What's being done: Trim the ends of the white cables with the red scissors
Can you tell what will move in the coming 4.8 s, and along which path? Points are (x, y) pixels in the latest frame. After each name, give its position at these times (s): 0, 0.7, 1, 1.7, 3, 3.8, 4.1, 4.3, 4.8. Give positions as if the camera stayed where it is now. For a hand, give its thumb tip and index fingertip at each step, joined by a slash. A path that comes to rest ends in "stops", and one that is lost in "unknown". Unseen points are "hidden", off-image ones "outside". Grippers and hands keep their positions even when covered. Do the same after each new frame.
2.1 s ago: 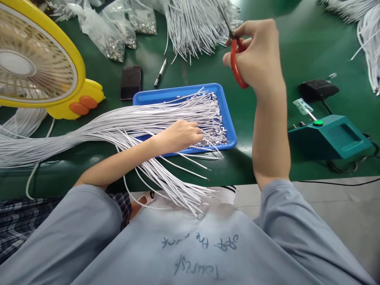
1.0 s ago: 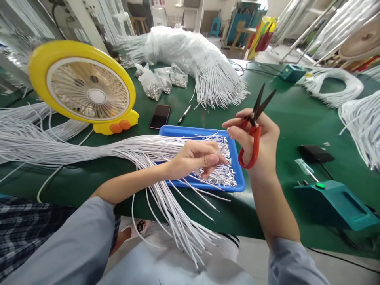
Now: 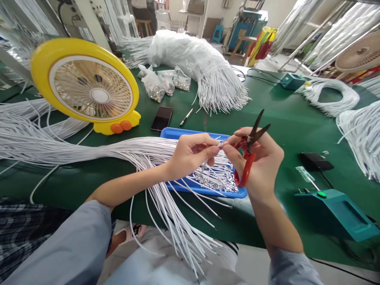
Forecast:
red-handled scissors: (248, 147) (228, 149) (228, 149) (243, 148) (252, 149) (257, 146) (251, 149) (247, 150) (226, 143)
short white cable piece: (216, 148) (206, 138) (206, 139) (201, 142) (217, 154) (214, 150) (215, 155) (216, 154) (204, 188)
left hand: (227, 151)/(223, 154) (219, 143)/(220, 144) (217, 144)/(224, 145) (215, 134)/(215, 138) (234, 159)/(223, 157) (228, 152)/(219, 155) (228, 151)/(217, 161) (231, 157)/(220, 157) (242, 202)/(237, 199)
right hand: (222, 146)/(233, 135) (217, 151)/(217, 138) (217, 152)/(216, 140) (227, 151)/(227, 141) (221, 151)/(233, 139) (227, 147)/(238, 135) (219, 153)/(230, 137) (218, 152)/(231, 138) (222, 144)/(219, 142)

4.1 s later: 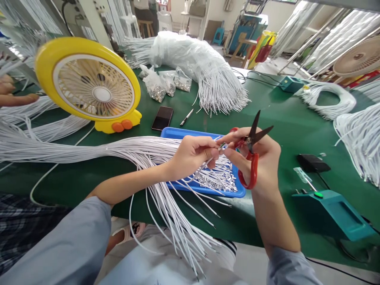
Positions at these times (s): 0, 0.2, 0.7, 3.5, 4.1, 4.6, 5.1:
red-handled scissors: (250, 147) (246, 148) (226, 142) (253, 136) (275, 134) (276, 131) hidden
short white cable piece: (215, 153) (216, 152) (204, 185) hidden hidden hidden hidden
short white cable piece: hidden hidden hidden hidden hidden (232, 183) (239, 174)
left hand: (228, 149)/(217, 159) (231, 155)/(220, 155) (241, 197)/(236, 196) (217, 209)/(215, 210) (195, 168)/(193, 172) (212, 178)/(213, 180) (238, 186)/(235, 182)
right hand: (219, 151)/(230, 136) (218, 151)/(231, 136) (221, 144)/(219, 141) (242, 138)/(245, 129) (258, 130)/(256, 123) (256, 129)/(258, 123) unknown

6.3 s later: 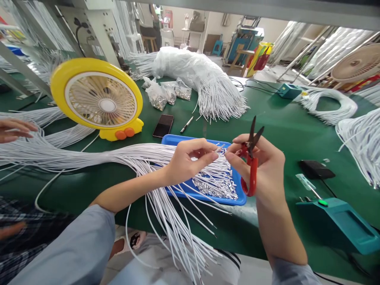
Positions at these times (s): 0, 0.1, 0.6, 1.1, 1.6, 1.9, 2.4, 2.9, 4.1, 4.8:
red-handled scissors: (251, 154) (258, 150) (253, 150) (248, 151) (254, 133) (247, 132) (234, 155) (226, 161) (247, 149) (241, 158)
short white cable piece: (213, 153) (212, 148) (210, 155) (213, 152) (191, 135) (193, 141) (201, 154) (206, 157) (208, 158) (213, 160)
left hand: (221, 157)/(221, 154) (221, 155)/(220, 152) (221, 152)/(219, 158) (225, 159)/(220, 157) (195, 118)/(199, 123) (204, 127)/(204, 128) (217, 146)/(213, 147) (223, 154)/(219, 154) (223, 153)/(217, 155) (228, 163)/(219, 163)
right hand: (222, 155)/(233, 143) (228, 150)/(238, 140) (226, 149)/(236, 139) (221, 150)/(232, 140) (237, 129)/(239, 126) (232, 127)/(231, 126) (219, 152)/(221, 144) (216, 162)/(215, 153) (228, 148)/(234, 142) (218, 156)/(229, 147)

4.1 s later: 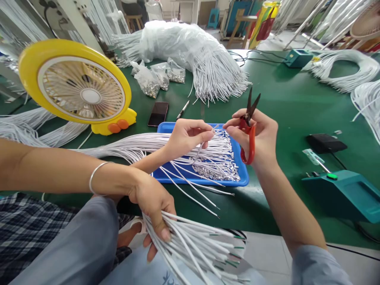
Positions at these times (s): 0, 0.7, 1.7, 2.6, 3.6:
red-handled scissors: (248, 125) (241, 136) (237, 138) (232, 127) (236, 118)
short white cable piece: (204, 141) (209, 142) (207, 140) (208, 132) hidden
left hand: (220, 133)/(215, 137) (226, 143)/(217, 145) (223, 145)/(213, 140) (214, 136)/(217, 135) (238, 257)/(234, 248)
right hand: (226, 127)/(233, 119) (215, 137)/(226, 125) (214, 135)/(222, 125) (229, 132)/(226, 125) (231, 122)/(230, 116)

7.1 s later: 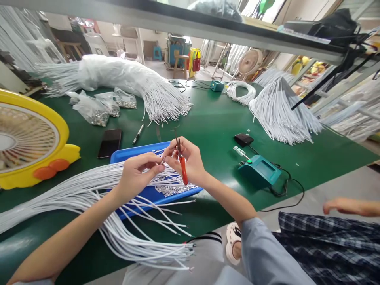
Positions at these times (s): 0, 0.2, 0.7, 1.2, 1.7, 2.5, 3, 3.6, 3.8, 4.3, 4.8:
red-handled scissors: (181, 159) (181, 157) (180, 150) (183, 146) (176, 150) (193, 159) (184, 158) (183, 157) (183, 147) (180, 151) (176, 151)
short white cable piece: (161, 162) (161, 160) (156, 158) (153, 155) (152, 151) (157, 158) (154, 154) (153, 152) (154, 159) (160, 161) (146, 153)
left hand: (165, 165)/(165, 167) (163, 161)/(162, 163) (166, 159)/(163, 159) (160, 154)/(159, 158) (157, 152)/(158, 152) (160, 161)/(161, 166) (158, 153)/(163, 159) (156, 151)/(162, 156) (158, 153)/(163, 159) (169, 164)/(166, 162) (153, 147)/(153, 147)
right hand: (162, 163)/(171, 151) (161, 160)/(169, 151) (161, 158)/(169, 146) (165, 151)/(170, 143) (164, 153)/(164, 139) (173, 155)/(177, 144) (167, 158)/(165, 149) (168, 157)/(166, 150) (164, 153)/(170, 144) (159, 157)/(169, 148) (164, 153)/(163, 139)

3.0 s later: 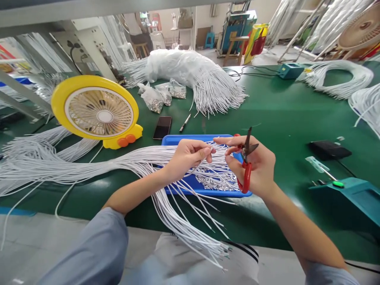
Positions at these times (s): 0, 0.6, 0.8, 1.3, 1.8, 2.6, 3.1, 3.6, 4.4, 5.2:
red-handled scissors: (246, 160) (246, 158) (248, 147) (241, 150) (231, 149) (221, 151) (220, 155) (240, 145) (246, 143) (246, 150)
short white cable piece: (209, 148) (207, 145) (207, 153) (214, 156) (201, 145) (201, 153) (200, 152) (202, 149) (211, 155) (214, 159)
left hand: (217, 148)/(216, 154) (213, 145)/(214, 151) (215, 148)/(216, 154) (224, 162)/(219, 158) (211, 141)/(207, 140) (210, 143)/(209, 148) (210, 142)/(207, 150) (209, 142)/(210, 145) (222, 159)/(217, 157) (225, 165)/(217, 164)
right hand: (222, 155)/(224, 145) (224, 154)/(225, 146) (221, 149)/(230, 140) (215, 152)/(228, 144) (216, 149)/(217, 133) (211, 152)/(212, 139) (208, 156)/(210, 143) (223, 142)/(225, 135) (227, 138)/(233, 136) (218, 155)/(229, 148)

